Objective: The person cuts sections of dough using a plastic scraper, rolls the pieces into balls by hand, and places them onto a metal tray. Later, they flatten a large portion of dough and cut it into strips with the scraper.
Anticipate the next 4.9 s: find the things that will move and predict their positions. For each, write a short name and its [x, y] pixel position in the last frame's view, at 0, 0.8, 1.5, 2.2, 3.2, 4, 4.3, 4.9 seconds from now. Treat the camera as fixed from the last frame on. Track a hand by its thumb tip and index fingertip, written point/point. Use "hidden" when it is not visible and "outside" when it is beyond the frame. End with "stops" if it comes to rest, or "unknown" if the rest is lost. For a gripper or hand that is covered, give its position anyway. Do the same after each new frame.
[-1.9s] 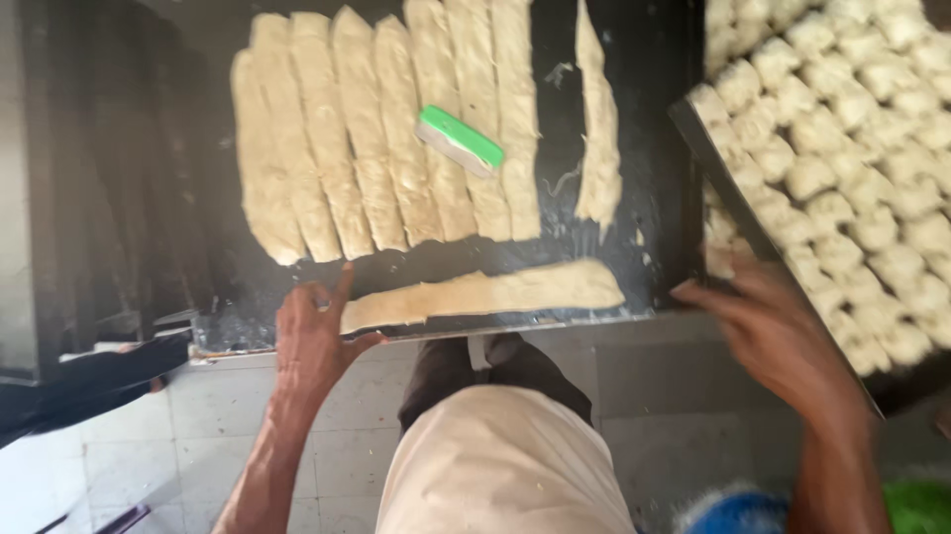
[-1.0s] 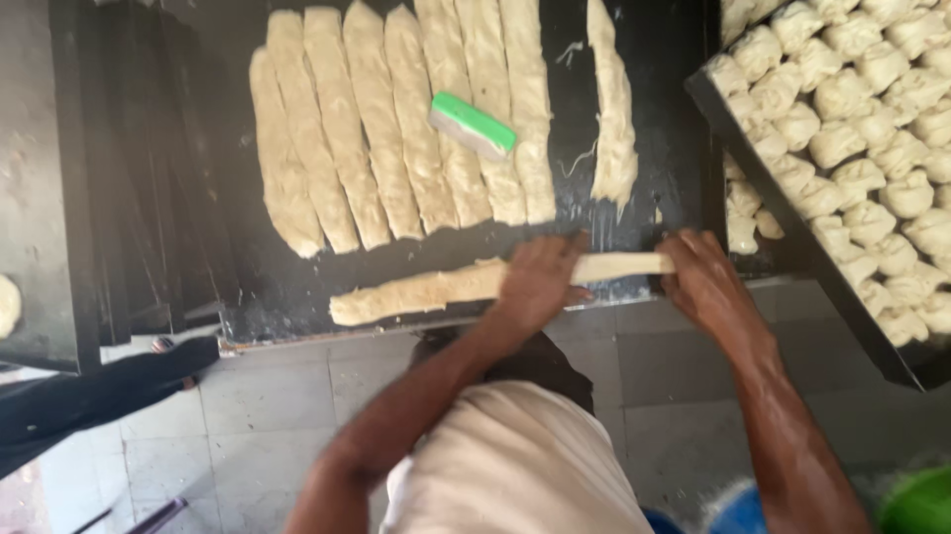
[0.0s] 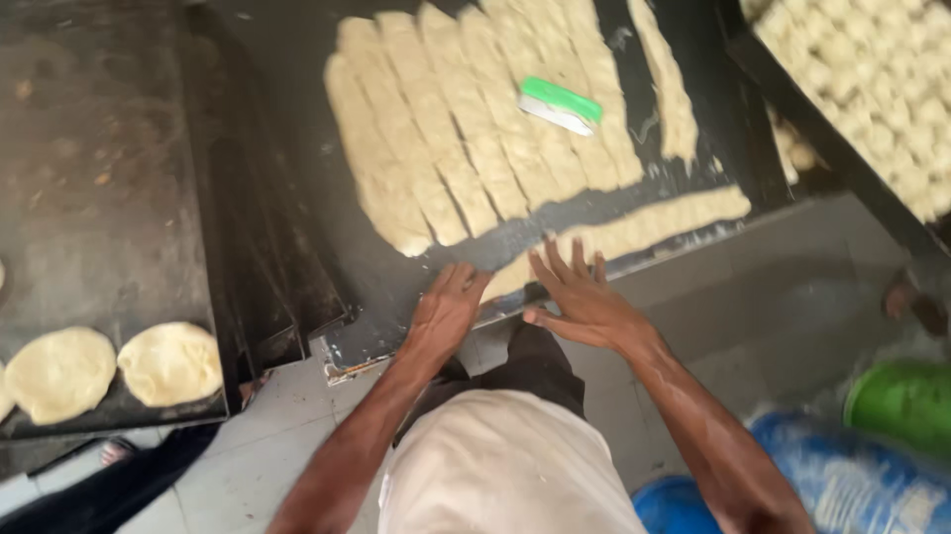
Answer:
green-handled dough scraper: [560, 105] [557, 98] [569, 146] [580, 195] [758, 101] [608, 20] stops
long dough strip: [594, 243] [575, 244] [582, 226] [643, 222] hidden hidden hidden hidden
small dough piece: hidden hidden hidden [441, 321] [509, 226] [585, 182] [630, 194] [601, 195]
left hand: [485, 298]/[483, 264] [426, 333]/[407, 286] [445, 325]/[408, 295] [446, 343]/[436, 307] [519, 234]/[501, 213] [596, 188]/[585, 175] [625, 216]/[614, 171] [610, 214]/[610, 175]
right hand: [518, 323]/[533, 244] [501, 144]/[495, 110] [421, 268]/[410, 232] [574, 211]/[580, 182] [716, 128]/[738, 95] [716, 206]/[707, 197] [636, 197]/[631, 162] [620, 204]/[609, 178]

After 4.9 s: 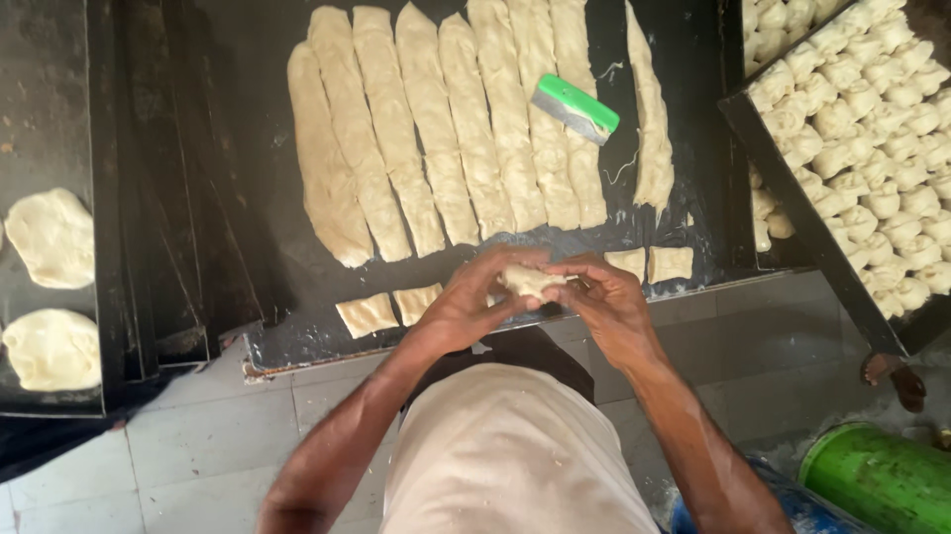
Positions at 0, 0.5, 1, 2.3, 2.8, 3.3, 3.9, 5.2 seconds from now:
small dough piece: [530, 280] [592, 268] [820, 167] hidden hidden hidden hidden hidden
small dough piece: [626, 264] hidden hidden [597, 163] [610, 251] [568, 283] [710, 345] hidden
small dough piece: [587, 269] [587, 269] [587, 269] [587, 269] [587, 269] [604, 252] [622, 235] [564, 263]
left hand: [532, 304]/[541, 265] [580, 264]/[588, 241] [813, 170]/[847, 142] [599, 180]/[586, 156] [606, 254]/[611, 225] [565, 282]/[583, 257] [611, 251]/[613, 228] [543, 296]/[552, 275]
right hand: [548, 293]/[546, 263] [598, 272]/[603, 244] [853, 163]/[852, 151] [594, 234]/[595, 220] [639, 287]/[632, 272] [588, 303]/[586, 282] [703, 335]/[684, 289] outside

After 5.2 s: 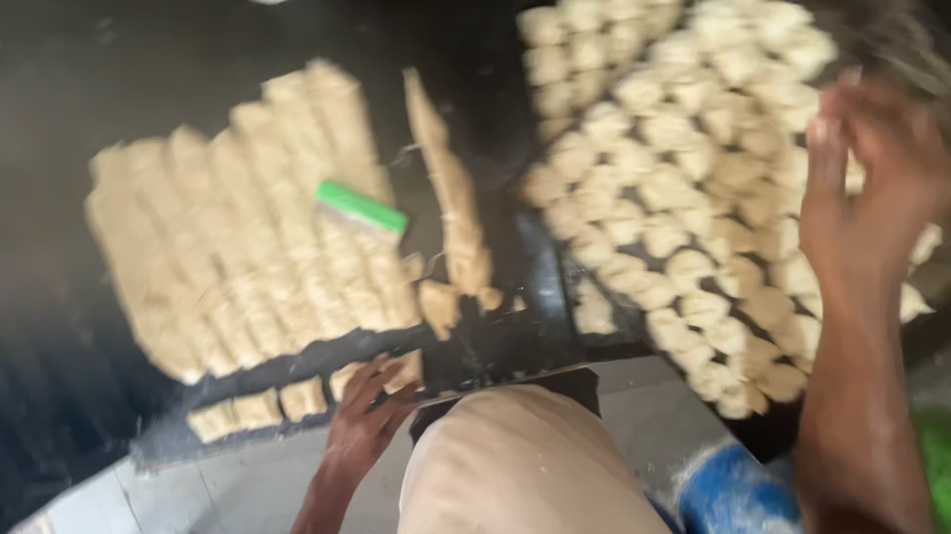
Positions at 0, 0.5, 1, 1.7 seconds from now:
small dough piece: [404, 371] [413, 359] [419, 384] [434, 394]
left hand: [401, 396]/[406, 375] [394, 368]/[403, 347] [406, 408]/[424, 375] [417, 427]/[420, 394]
right hand: [811, 147]/[823, 125] [507, 310]/[504, 303] [414, 408]/[418, 388] [428, 417]/[426, 391]

